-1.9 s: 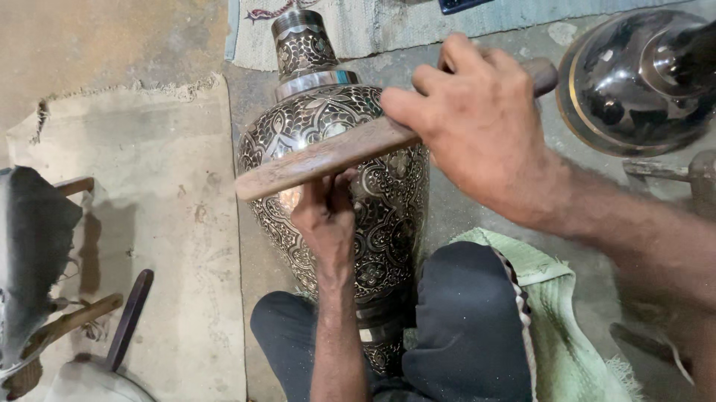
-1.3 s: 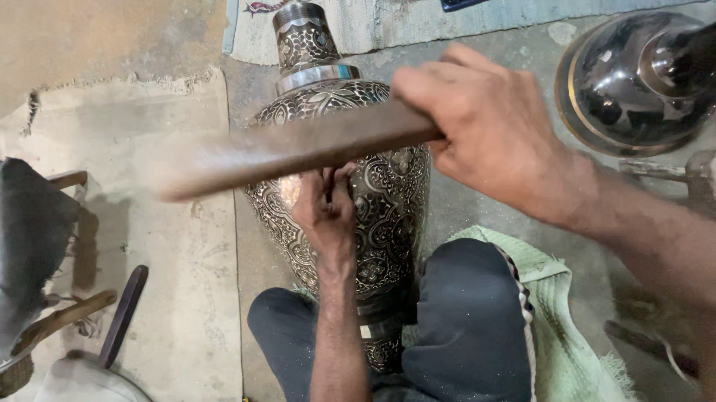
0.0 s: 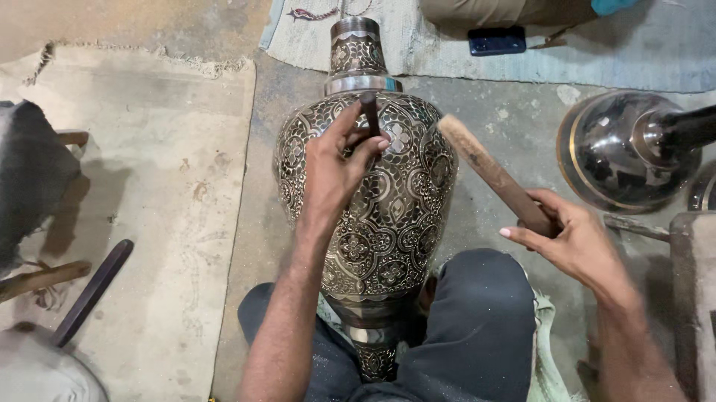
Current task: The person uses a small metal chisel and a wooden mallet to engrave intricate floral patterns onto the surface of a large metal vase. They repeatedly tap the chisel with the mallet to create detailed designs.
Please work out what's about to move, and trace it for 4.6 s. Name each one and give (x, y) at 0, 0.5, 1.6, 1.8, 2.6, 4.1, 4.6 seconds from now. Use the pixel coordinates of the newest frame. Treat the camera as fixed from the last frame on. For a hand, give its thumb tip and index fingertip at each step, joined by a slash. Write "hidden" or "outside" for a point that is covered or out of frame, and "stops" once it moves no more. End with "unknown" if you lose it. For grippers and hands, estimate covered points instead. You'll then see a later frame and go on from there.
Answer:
wooden mallet stick: (503, 182) (541, 71) (469, 100) (459, 114) (449, 88) (465, 117) (446, 97)
small dark metal chisel: (371, 117) (387, 122) (380, 131) stops
left hand: (378, 139)/(365, 102) (379, 145)/(385, 109) (369, 149)/(379, 118) (373, 147)/(378, 117) (377, 147)/(385, 114) (376, 150)/(378, 121) (376, 148)/(376, 118)
right hand: (505, 239)/(520, 201) (540, 159)/(543, 115) (515, 130)/(523, 107) (510, 124)/(509, 99) (504, 118)/(504, 96) (514, 131)/(508, 104) (504, 116)/(498, 91)

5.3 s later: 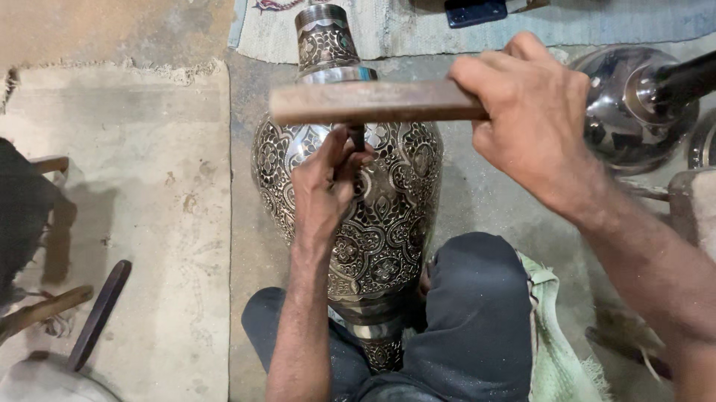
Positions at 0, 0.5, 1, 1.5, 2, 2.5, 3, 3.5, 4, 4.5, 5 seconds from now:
wooden mallet stick: (414, 102) (419, 111) (422, 85) (427, 103) (418, 87) (406, 91) (422, 107) (425, 109) (443, 159) (450, 149) (436, 100)
small dark metal chisel: (357, 137) (359, 143) (351, 139) (364, 140) (365, 137) (372, 137) (378, 141) (375, 142) (241, 141) (332, 128) (344, 135)
left hand: (350, 151)/(354, 124) (347, 151)/(355, 124) (353, 152)/(346, 123) (358, 155)/(357, 127) (354, 154)/(358, 120) (358, 150)/(367, 120) (366, 156)/(376, 125) (356, 148)/(374, 132) (260, 161)/(231, 128) (339, 148)/(324, 112) (336, 150)/(335, 119)
right hand: (473, 104)/(460, 82) (485, 116)/(469, 91) (485, 106)/(474, 76) (488, 114)/(476, 95) (483, 121)/(475, 99) (474, 120)/(470, 97) (484, 115)/(476, 92) (492, 117)/(485, 99) (451, 210)/(458, 190) (461, 208)/(461, 189) (475, 140)/(475, 124)

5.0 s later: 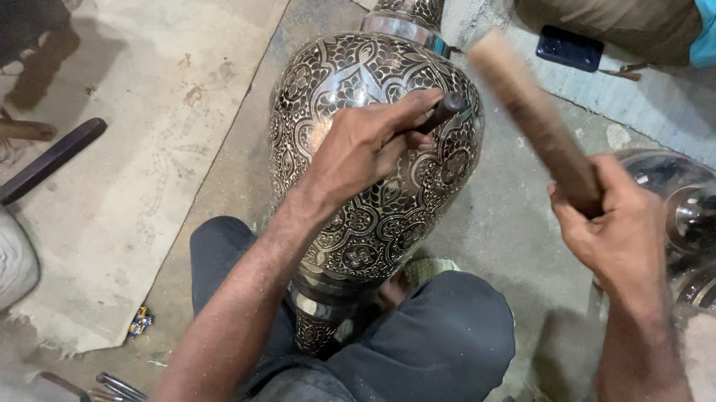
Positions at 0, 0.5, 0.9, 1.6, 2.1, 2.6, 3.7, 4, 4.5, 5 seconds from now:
wooden mallet stick: (543, 132) (537, 119) (602, 118) (534, 139) (552, 138) (592, 139) (599, 132) (566, 138) (520, 151) (615, 139)
small dark metal chisel: (436, 117) (438, 129) (455, 138) (454, 141) (456, 143) (455, 147) (458, 137) (455, 143) (454, 148) (455, 149)
left hand: (416, 128)/(440, 95) (422, 140)/(447, 111) (432, 152)/(455, 126) (427, 141)/(459, 127) (431, 151)/(462, 129) (419, 152)/(461, 133) (433, 145)/(463, 123) (431, 148)/(459, 128) (433, 155)/(456, 143) (426, 154)/(464, 134)
right hand: (557, 194)/(567, 178) (551, 191)/(571, 168) (543, 203)/(587, 128) (559, 205)/(580, 136) (545, 197)/(578, 156) (558, 206)/(588, 155) (546, 199)/(585, 156) (562, 210)/(592, 149) (545, 207)/(575, 152) (561, 199)/(595, 146)

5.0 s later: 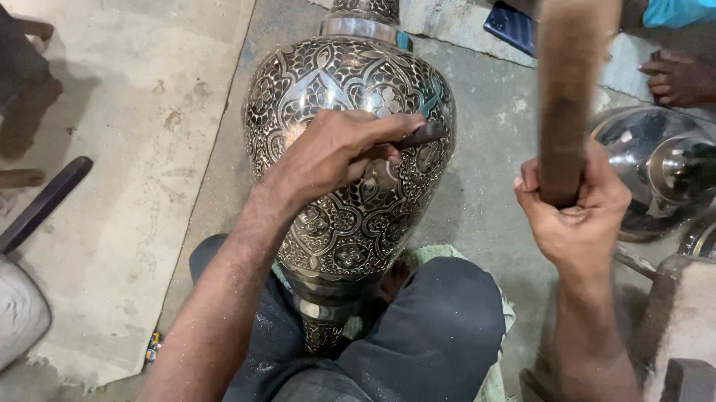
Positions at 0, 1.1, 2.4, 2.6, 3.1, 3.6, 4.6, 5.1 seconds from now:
wooden mallet stick: (565, 106) (554, 162) (599, 202) (550, 196) (496, 187) (504, 176) (497, 148) (471, 135)
small dark metal chisel: (417, 136) (219, 187) (178, 257) (171, 269) (319, 129) (394, 123) (390, 134) (387, 134)
left hand: (390, 145)/(422, 120) (225, 190)/(221, 180) (198, 255)/(184, 245) (195, 258)/(180, 245) (327, 157)/(314, 106) (383, 138)/(399, 105) (386, 146)/(398, 117) (380, 140)/(396, 116)
right hand: (525, 172)/(546, 115) (533, 243)/(577, 189) (551, 251)/(573, 233) (526, 246)/(542, 225) (496, 230)/(515, 208) (508, 230)/(529, 213) (542, 190)/(548, 164) (538, 180)/(542, 161)

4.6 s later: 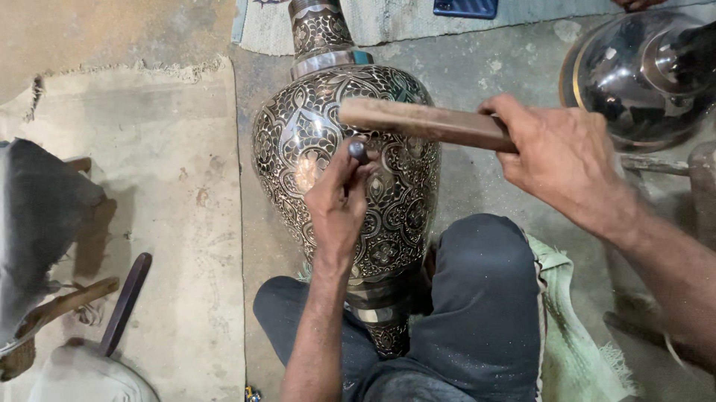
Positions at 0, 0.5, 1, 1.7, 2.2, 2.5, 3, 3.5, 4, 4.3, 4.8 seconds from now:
wooden mallet stick: (453, 126) (418, 126) (430, 131) (429, 132) (464, 131) (443, 130) (435, 142) (428, 115) (429, 103) (435, 138) (491, 93)
small dark metal chisel: (359, 154) (358, 155) (365, 158) (365, 159) (374, 154) (373, 151) (369, 162) (369, 153) (372, 155) (374, 161) (376, 155)
left hand: (362, 165)/(357, 139) (356, 162)/(357, 138) (357, 164)/(364, 145) (357, 164)/(366, 145) (366, 166)/(375, 138) (360, 170)/(371, 135) (363, 165)/(364, 140) (360, 167)/(365, 141) (363, 164)/(370, 141) (364, 167)/(374, 151) (363, 169)/(376, 142)
right hand: (508, 143)/(502, 120) (492, 137)/(486, 120) (481, 132)/(473, 115) (477, 132)/(467, 115) (504, 144)/(506, 128) (499, 154)/(500, 131) (493, 149)/(485, 127) (484, 144)/(480, 127) (484, 144)/(479, 126) (486, 142)/(480, 125) (493, 146)/(500, 131)

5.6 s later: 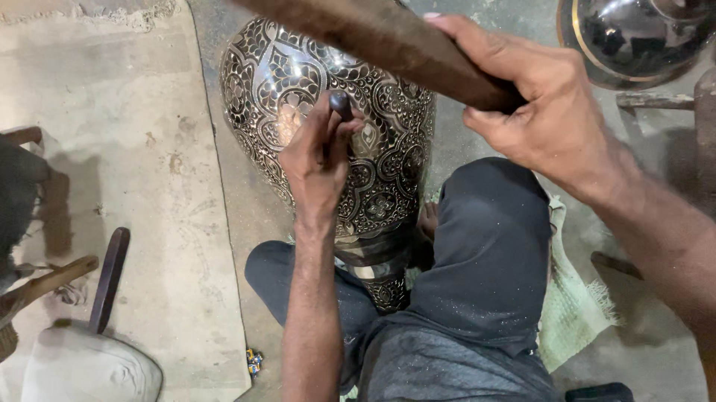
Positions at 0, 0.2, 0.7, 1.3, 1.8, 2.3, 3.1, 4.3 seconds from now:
wooden mallet stick: (403, 45) (383, 72) (379, 72) (375, 48) (393, 72) (460, 40) (460, 80) (416, 91)
small dark metal chisel: (341, 107) (342, 108) (345, 108) (348, 107) (348, 111) (330, 114) (321, 137) hidden
left hand: (339, 125)/(333, 89) (342, 123)/(336, 92) (344, 117)/(342, 90) (349, 121)/(350, 97) (336, 125)/(346, 102) (332, 124)/(329, 98) (338, 136)/(320, 119) (340, 140)/(313, 120)
right hand: (479, 95)/(425, 41) (476, 93)/(425, 44) (477, 101)/(425, 48) (468, 97)/(417, 34) (483, 88)/(426, 40) (477, 80)/(441, 25) (516, 109)/(531, 83) (462, 71)/(453, 55)

